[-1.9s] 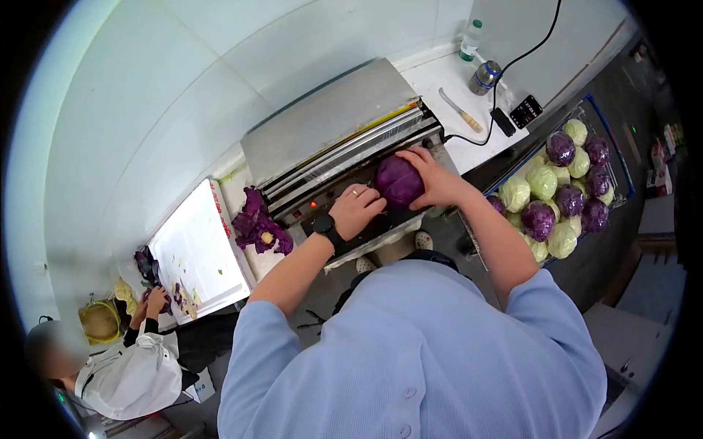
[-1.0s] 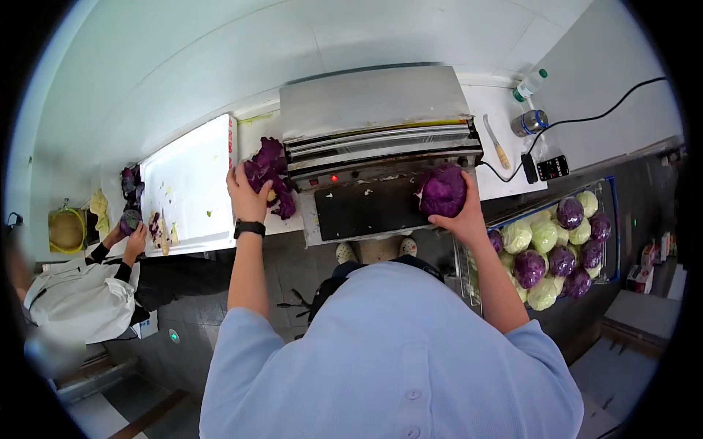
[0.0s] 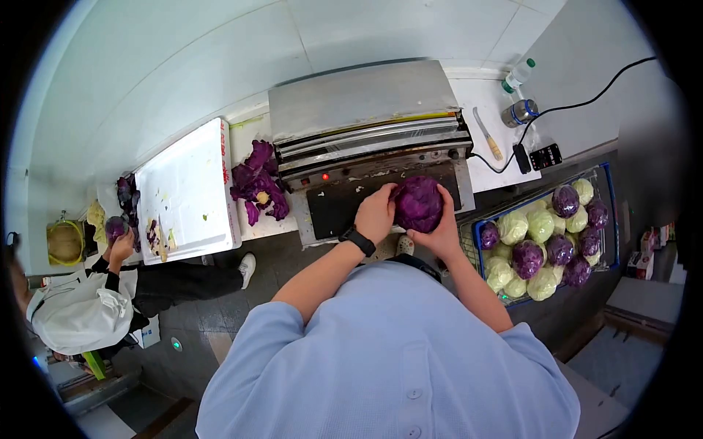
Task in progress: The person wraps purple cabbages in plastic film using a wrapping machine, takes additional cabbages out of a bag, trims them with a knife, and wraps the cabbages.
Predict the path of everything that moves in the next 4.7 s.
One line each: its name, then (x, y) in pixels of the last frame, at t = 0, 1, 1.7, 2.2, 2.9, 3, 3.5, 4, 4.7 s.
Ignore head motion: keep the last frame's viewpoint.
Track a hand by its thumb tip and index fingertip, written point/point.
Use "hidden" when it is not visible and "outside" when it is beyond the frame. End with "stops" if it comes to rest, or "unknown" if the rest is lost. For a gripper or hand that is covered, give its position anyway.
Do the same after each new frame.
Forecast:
purple cabbage: (417, 204) (404, 212) (397, 219) (392, 220) (410, 210) (415, 206) (391, 120) (367, 98) (366, 93)
left hand: (391, 200)/(393, 184) (386, 224)/(384, 197) (374, 227)/(384, 210) (372, 212)/(380, 202) (265, 176)/(271, 178) (245, 189)/(244, 188) (257, 201)/(254, 198) (302, 212)/(296, 205) (347, 115)/(339, 102)
right hand: (410, 233)/(437, 187) (400, 248)/(424, 196) (396, 258)/(415, 202) (391, 257)/(411, 201) (431, 242)/(431, 186) (455, 223)/(420, 193) (391, 155)/(407, 88) (392, 117)/(352, 84) (389, 110)/(369, 57)

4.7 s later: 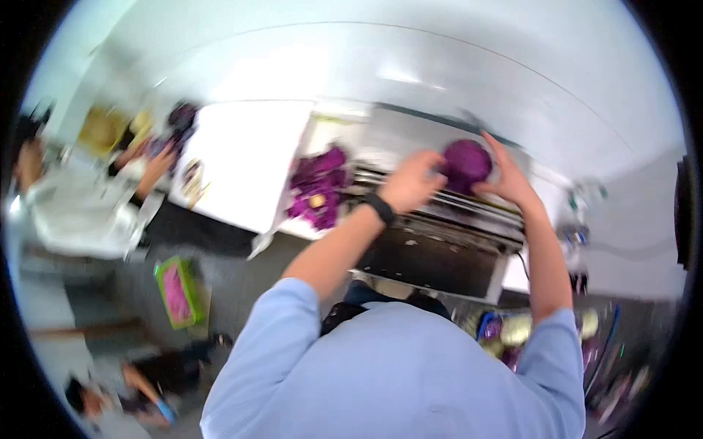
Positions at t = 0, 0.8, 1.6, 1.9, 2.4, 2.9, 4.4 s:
left hand: (443, 181)/(440, 162) (457, 169)/(443, 139) (453, 157)/(445, 139) (439, 155)/(433, 138) (401, 204)/(406, 202) (405, 205)/(406, 204) (409, 201)/(409, 198)
right hand: (477, 191)/(484, 133) (492, 181)/(495, 148) (495, 179)/(493, 154) (506, 198)/(508, 180) (510, 245)/(512, 240) (519, 239)/(518, 233) (514, 230)/(516, 227)

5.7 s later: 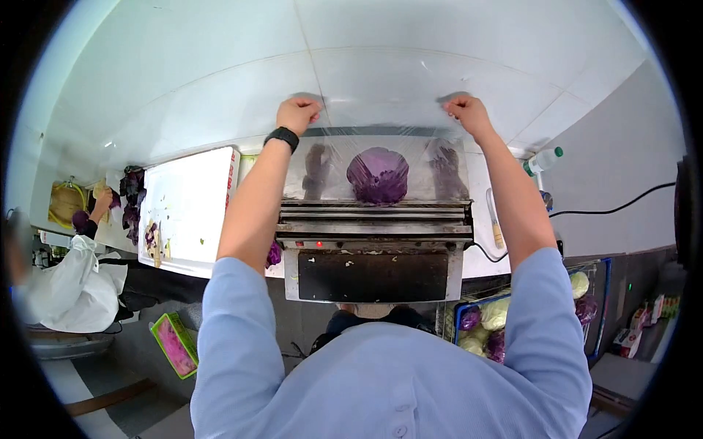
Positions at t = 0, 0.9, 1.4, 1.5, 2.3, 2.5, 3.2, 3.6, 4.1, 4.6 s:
purple cabbage: (378, 176) (382, 181) (379, 176) (379, 175) (376, 174) (377, 177) (373, 181) (379, 241) (381, 275) (381, 289)
clear plastic film sheet: (381, 148) (386, 180) (379, 179) (379, 178) (375, 177) (377, 180) (373, 183) (382, 238) (388, 264) (385, 276)
left hand: (320, 104)/(318, 107) (374, 152)/(378, 144) (371, 146)/(368, 151) (370, 144)/(370, 152) (354, 144)/(349, 150) (352, 151)/(347, 149) (380, 201)/(353, 165) (376, 261)/(353, 220) (376, 296)/(356, 259) (374, 302)/(355, 275)
right hand: (444, 104)/(447, 110) (378, 150)/(377, 142) (388, 142)/(381, 156) (394, 137)/(391, 148) (399, 146)/(404, 147) (404, 158)/(424, 127) (383, 218)/(390, 149) (387, 283)/(399, 217) (384, 311)/(399, 253) (383, 319)/(394, 265)

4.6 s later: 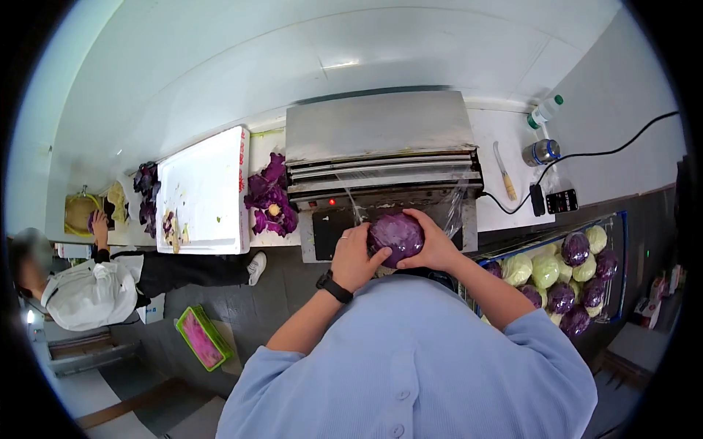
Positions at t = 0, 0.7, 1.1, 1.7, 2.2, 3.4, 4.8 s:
purple cabbage: (395, 239) (417, 298) (436, 368) (439, 404) (436, 401) (405, 368) (424, 403)
clear plastic film sheet: (399, 225) (412, 296) (439, 365) (441, 403) (437, 399) (412, 376) (424, 402)
left hand: (389, 250)/(368, 225) (378, 292)/(376, 288) (429, 347)/(435, 339) (453, 407)/(469, 387) (434, 417)/(457, 384) (360, 399)/(394, 366) outside/(397, 388)
right hand: (400, 266)/(406, 211) (438, 326)/(429, 283) (449, 410)/(459, 351) (428, 435)/(468, 396) (426, 434)/(467, 395) (467, 392)/(454, 395) (464, 408)/(459, 379)

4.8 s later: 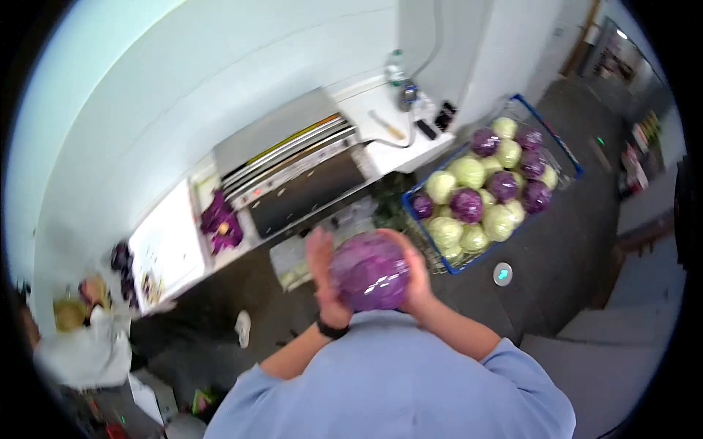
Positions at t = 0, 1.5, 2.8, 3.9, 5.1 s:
purple cabbage: (369, 271) (307, 249) (418, 208) (497, 176) (489, 181)
clear plastic film sheet: (369, 271) (307, 249) (417, 209) (496, 177) (488, 182)
left hand: (322, 298)/(311, 237) (280, 224)/(312, 227) (406, 172)/(416, 187) (436, 203)/(432, 199) (477, 202)/(480, 176)
right hand: (407, 247)/(385, 230) (305, 272)/(327, 214) (437, 221)/(454, 181) (493, 178)/(519, 168) (485, 188)/(513, 174)

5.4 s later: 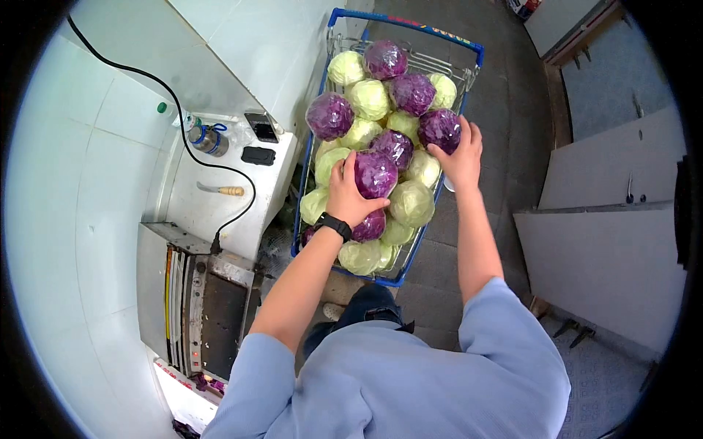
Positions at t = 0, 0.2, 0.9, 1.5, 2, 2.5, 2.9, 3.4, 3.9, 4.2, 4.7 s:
wrapped purple cabbage: (392, 148) (389, 145) (388, 127) (389, 129) (388, 134) (388, 134) (388, 134) hidden hidden hidden hidden
left hand: (386, 203)/(352, 152) (385, 199)/(359, 152) (392, 191)/(377, 148) (389, 194)/(369, 151) (383, 190)/(355, 157) (309, 315)/(305, 300) (233, 379)/(249, 363) (280, 405)/(267, 398) (311, 384)/(311, 381) (329, 339)/(330, 335) (346, 316)/(346, 313)
right hand: (436, 145)/(463, 119) (404, 159)/(397, 126) (396, 151)/(389, 105) (403, 153)/(395, 106) (397, 145)/(416, 109) (366, 183)/(372, 151) (280, 398)/(252, 401) (256, 419)/(270, 420) (309, 323)/(307, 316) (281, 285)/(277, 276) (264, 277)/(259, 269)

